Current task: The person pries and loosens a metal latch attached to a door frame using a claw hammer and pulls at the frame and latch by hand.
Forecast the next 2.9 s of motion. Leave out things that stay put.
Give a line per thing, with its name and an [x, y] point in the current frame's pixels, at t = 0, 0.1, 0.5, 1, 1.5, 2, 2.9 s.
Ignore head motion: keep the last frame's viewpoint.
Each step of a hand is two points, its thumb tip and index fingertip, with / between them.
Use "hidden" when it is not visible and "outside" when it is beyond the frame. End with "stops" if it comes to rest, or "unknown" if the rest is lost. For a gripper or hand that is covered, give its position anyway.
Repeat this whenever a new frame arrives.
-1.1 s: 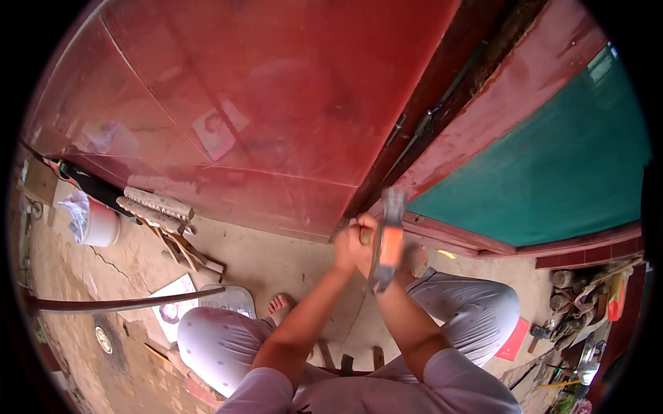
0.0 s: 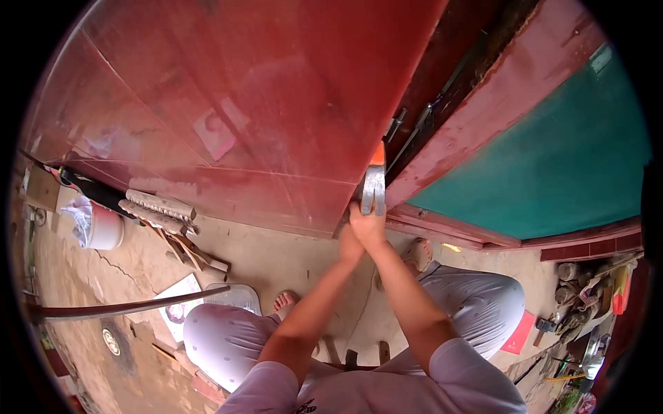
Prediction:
claw hammer with orange and yellow handle: [374, 183] [376, 180] [484, 257] [473, 282] [445, 266] [439, 263] [403, 251]
left hand: [370, 226]/[367, 225] [373, 230]/[369, 227] [394, 222]/[391, 214] [415, 171]/[386, 138] [400, 172]/[384, 141] [398, 171]/[384, 142] [393, 176]/[382, 134]
right hand: [354, 205]/[355, 204] [354, 207]/[355, 207] [425, 257]/[428, 267] [427, 288]/[430, 293] [409, 285]/[412, 289] [404, 289]/[407, 289] [393, 293]/[395, 301]

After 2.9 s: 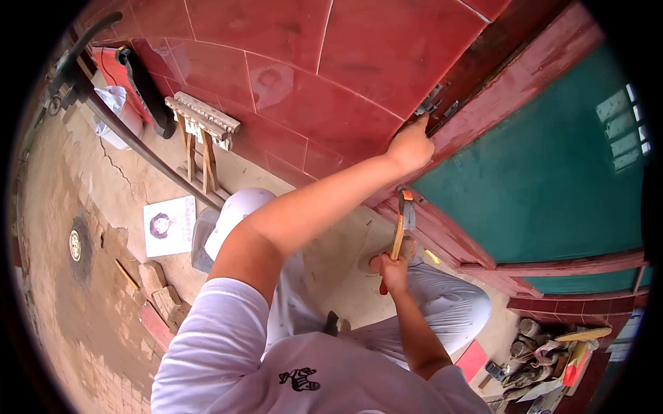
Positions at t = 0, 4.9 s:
left hand: [422, 139]/[421, 114] [470, 128]/[432, 110]

